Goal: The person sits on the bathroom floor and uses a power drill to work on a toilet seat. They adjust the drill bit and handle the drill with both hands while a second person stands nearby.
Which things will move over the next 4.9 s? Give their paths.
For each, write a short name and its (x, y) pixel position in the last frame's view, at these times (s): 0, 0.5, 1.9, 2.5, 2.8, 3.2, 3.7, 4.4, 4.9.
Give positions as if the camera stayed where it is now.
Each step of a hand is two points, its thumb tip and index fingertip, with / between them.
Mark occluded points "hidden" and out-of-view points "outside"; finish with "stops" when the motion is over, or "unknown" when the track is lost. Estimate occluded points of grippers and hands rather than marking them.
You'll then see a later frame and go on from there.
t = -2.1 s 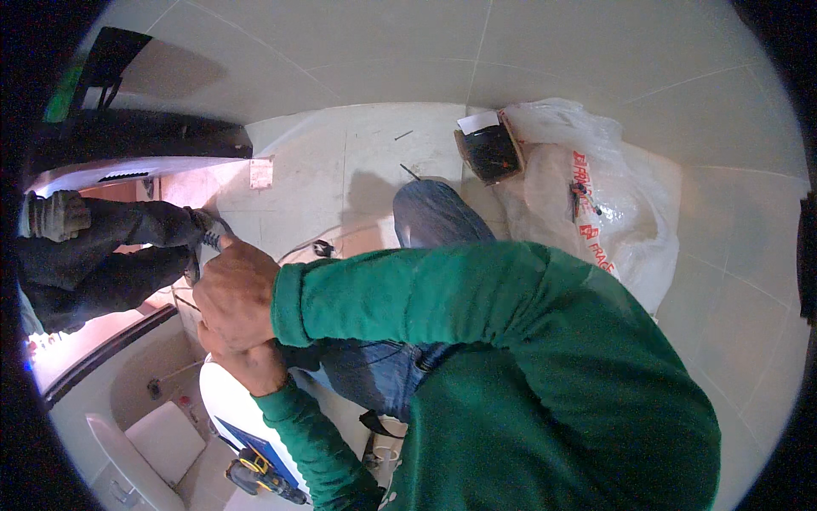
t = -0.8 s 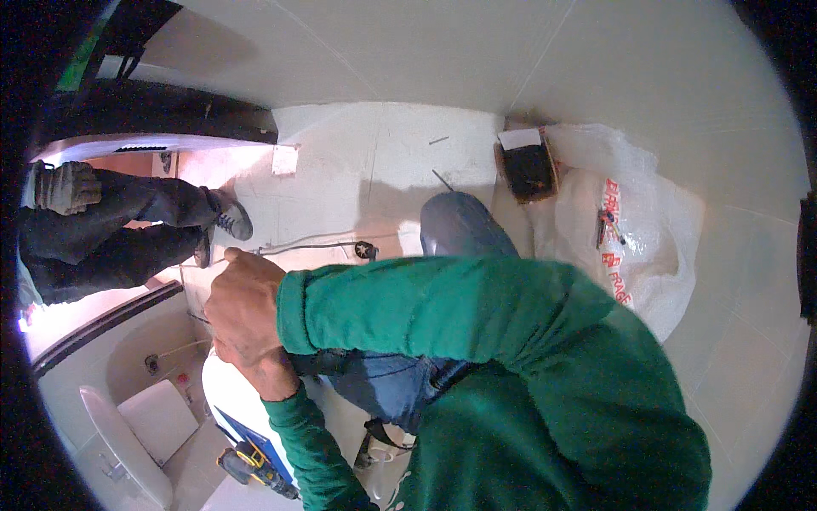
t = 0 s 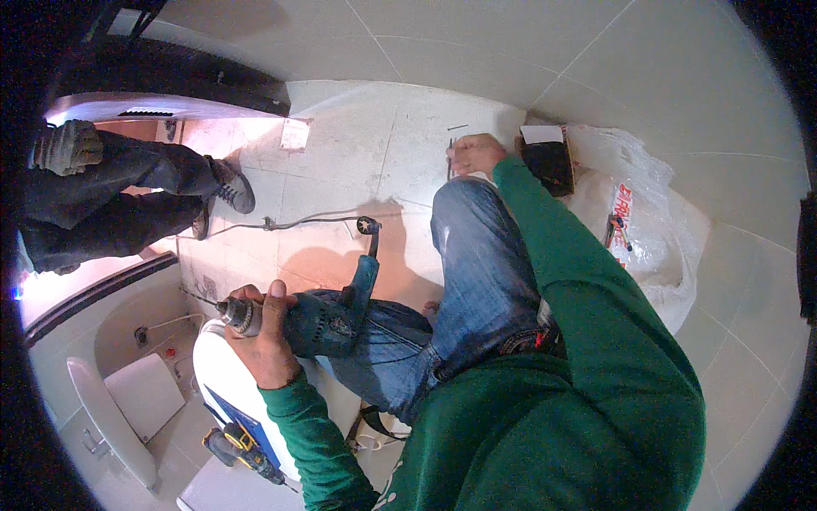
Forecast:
teal corded power drill: (313, 322) (297, 318) (270, 269) (291, 250) (293, 242) (301, 239) (309, 234) (336, 230) (338, 212)
long dark metal rod: (451, 158) (358, 161) hidden (285, 260) (291, 233) hidden hidden hidden hidden
left hand: (277, 284)/(265, 300) (280, 271)/(270, 284) (291, 259)/(270, 271) (311, 244)/(280, 245) (313, 237)/(283, 240) (325, 237)/(300, 235) (335, 238)/(311, 234) (356, 226)/(332, 231) (354, 209)/(336, 214)
right hand: (449, 156)/(451, 157) (369, 165)/(375, 152) (271, 303)/(269, 287) (285, 272)/(292, 259) (288, 258)/(291, 241) (308, 267)/(311, 234) (300, 266)/(315, 237) (344, 242)/(355, 235) (342, 219)/(362, 212)

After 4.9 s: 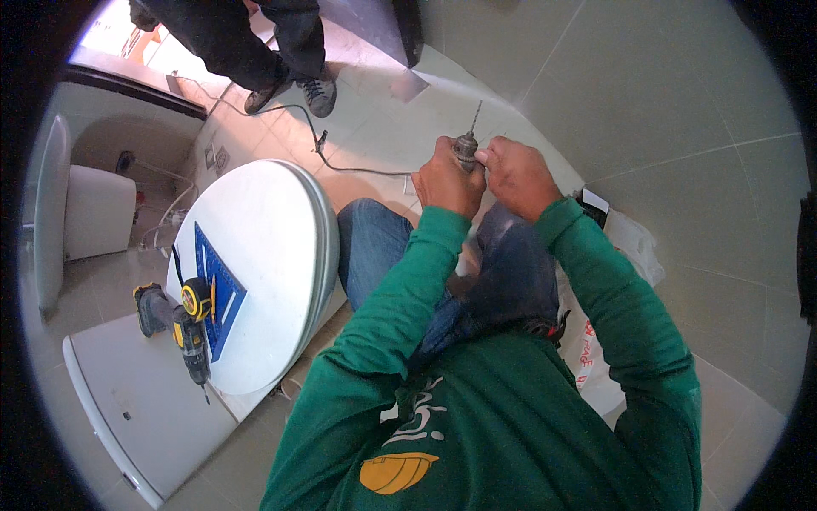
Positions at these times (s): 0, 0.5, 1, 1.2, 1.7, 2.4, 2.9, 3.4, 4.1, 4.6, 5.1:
teal corded power drill: (465, 153) (433, 177) (461, 173) (464, 176) (459, 179) (454, 187) (454, 186) (445, 188) (447, 224) (449, 225) (448, 187)
left hand: (480, 159)/(459, 154) (451, 174)/(438, 178) (477, 177)/(463, 178) (480, 179)/(468, 180) (476, 180)/(466, 181) (473, 187)/(462, 189) (478, 192)/(466, 189) (467, 189)/(457, 188) (457, 202)/(461, 190) (462, 198)/(464, 189) (466, 186)/(459, 188)
right hand: (481, 158)/(493, 164) (449, 175)/(458, 172) (478, 172)/(488, 173) (483, 182)/(484, 177) (476, 185)/(475, 179) (468, 191)/(466, 186) (489, 181)/(493, 181) (491, 181)/(493, 187) (470, 183)/(476, 188) (472, 183)/(479, 188) (468, 179)/(473, 179)

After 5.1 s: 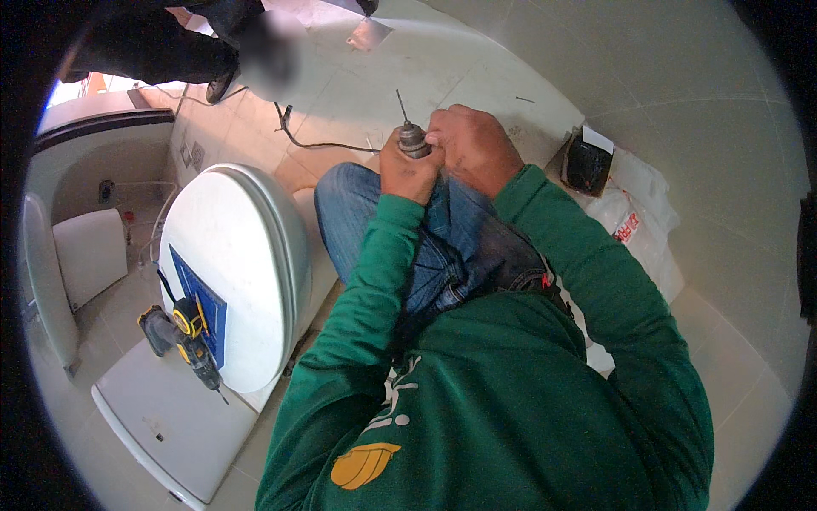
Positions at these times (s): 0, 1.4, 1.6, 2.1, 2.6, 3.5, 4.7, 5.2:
teal corded power drill: (416, 146) (406, 137) (406, 136) (399, 137) (420, 146) (427, 185) (422, 189) (416, 146)
long dark metal rod: hidden hidden hidden hidden (465, 103) (446, 130) (422, 131) hidden
left hand: (437, 142)/(429, 145) (433, 140)/(426, 139) (434, 143)/(428, 140) (429, 146)/(424, 142) (448, 144)/(430, 147) (438, 159)/(432, 149) (430, 157)/(431, 146) (441, 143)/(429, 145)
right hand: (432, 137)/(439, 135) (430, 132)/(431, 128) (425, 138)/(429, 132) (415, 137)/(426, 131) (469, 111)/(480, 115) (458, 137)/(463, 134) (431, 140)/(439, 138) (433, 133)/(442, 130)

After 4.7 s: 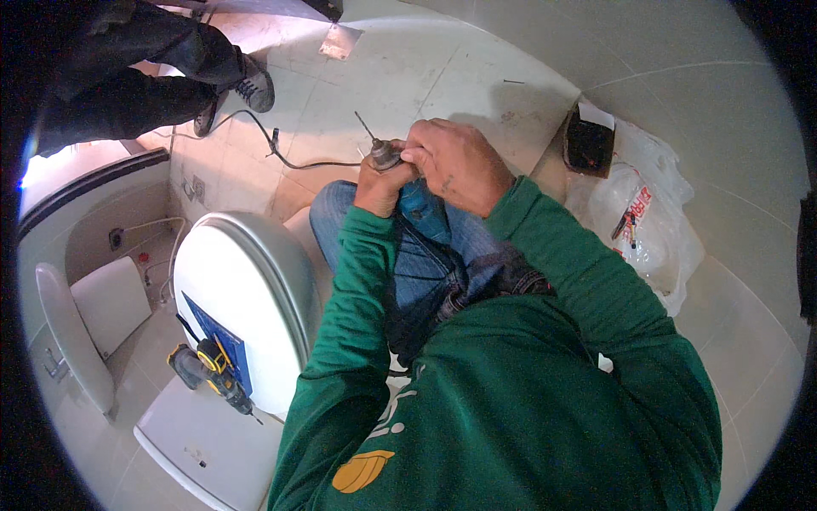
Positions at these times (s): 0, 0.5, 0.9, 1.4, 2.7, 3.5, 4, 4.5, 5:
teal corded power drill: (414, 199) (401, 155) (400, 149) (397, 149) (475, 138) (458, 149) (462, 144) (465, 142) (452, 141)
left hand: (417, 165)/(416, 152) (426, 148)/(414, 152) (427, 146)/(420, 150) (419, 140)/(410, 149) (480, 148)/(464, 146) (475, 158)/(463, 155) (480, 155)/(463, 151) (478, 155)/(464, 150) (473, 150)/(458, 151)
right hand: (410, 152)/(419, 147) (413, 142)/(422, 137) (414, 139)/(422, 132) (407, 143)/(418, 135) (489, 148)/(496, 146) (472, 158)/(478, 155) (479, 159)/(481, 154) (479, 157)/(485, 155) (471, 156)/(471, 150)

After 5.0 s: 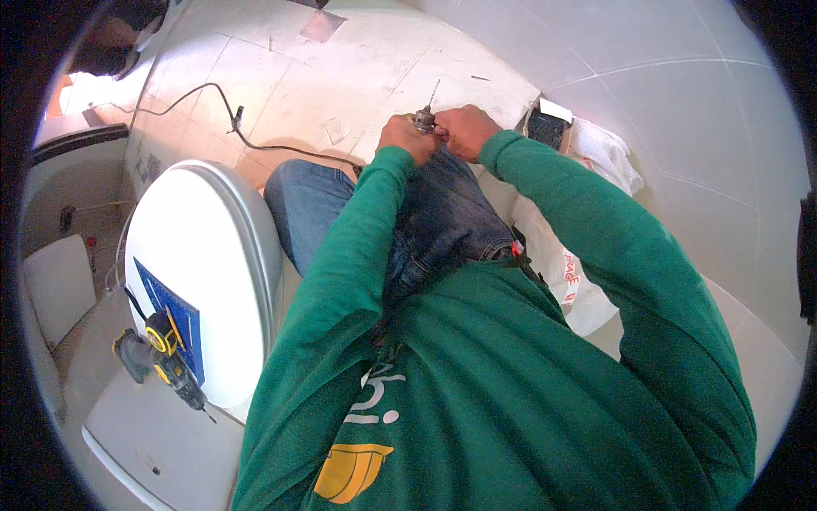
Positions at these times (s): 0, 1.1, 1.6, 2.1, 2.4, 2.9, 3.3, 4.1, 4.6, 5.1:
teal corded power drill: (424, 123) (409, 139) (403, 178) (406, 178) (406, 178) (404, 179) (407, 179) (410, 133) stops
long dark metal rod: hidden (460, 128) (435, 135) (437, 134) (429, 136) (431, 135) hidden hidden hidden hidden
left hand: (443, 131)/(427, 133) (429, 143)/(410, 138) (423, 156)/(425, 151) (429, 147)/(415, 139) (423, 149)/(422, 146) (416, 152)/(421, 147) (423, 153)/(423, 144) (431, 144)/(424, 137) (435, 136)/(421, 136) (435, 134)/(425, 141)
right hand: (441, 136)/(442, 131) (461, 136)/(467, 139) (442, 144)/(448, 141) (443, 140)/(446, 138) (436, 143)/(439, 144) (437, 141)/(441, 143) (438, 140)/(441, 141) (430, 131)/(437, 131) (437, 135)/(442, 134) (438, 137)/(436, 132)

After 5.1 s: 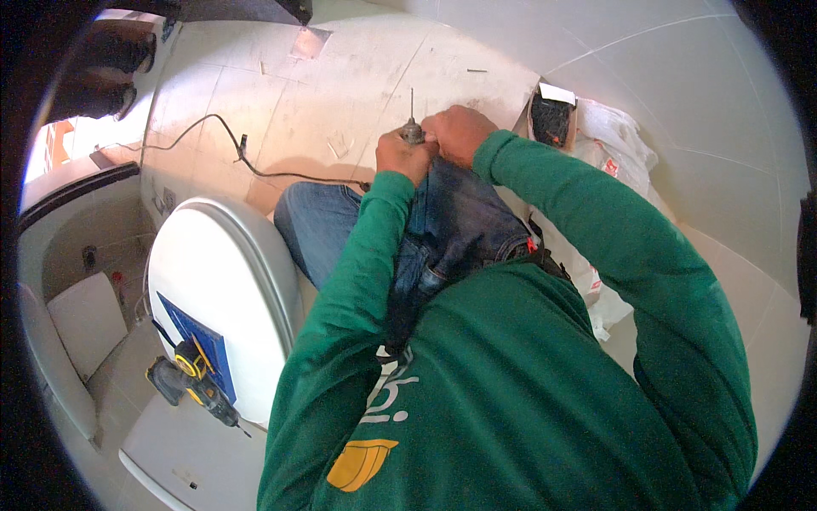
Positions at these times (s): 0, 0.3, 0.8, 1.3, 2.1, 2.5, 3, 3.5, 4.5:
teal corded power drill: (412, 135) (411, 139) (410, 143) (392, 164) (383, 190) (382, 186) (379, 177) (380, 175) (386, 182)
long dark metal rod: hidden hidden hidden (515, 137) (466, 74) (474, 112) hidden hidden hidden
left hand: (434, 138)/(426, 146) (436, 137)/(429, 146) (431, 154)/(426, 150) (418, 162)/(409, 166) (413, 179)/(402, 182) (411, 175)/(401, 178) (407, 166)/(394, 169) (406, 167)/(395, 170) (411, 173)/(398, 176)
right hand: (437, 141)/(434, 135) (437, 143)/(434, 137) (427, 163)/(430, 154) (512, 145)/(517, 152) (473, 72)/(475, 70) (480, 118)/(487, 115) (557, 199)/(558, 202) (566, 227)/(588, 228) (548, 142)/(560, 156)

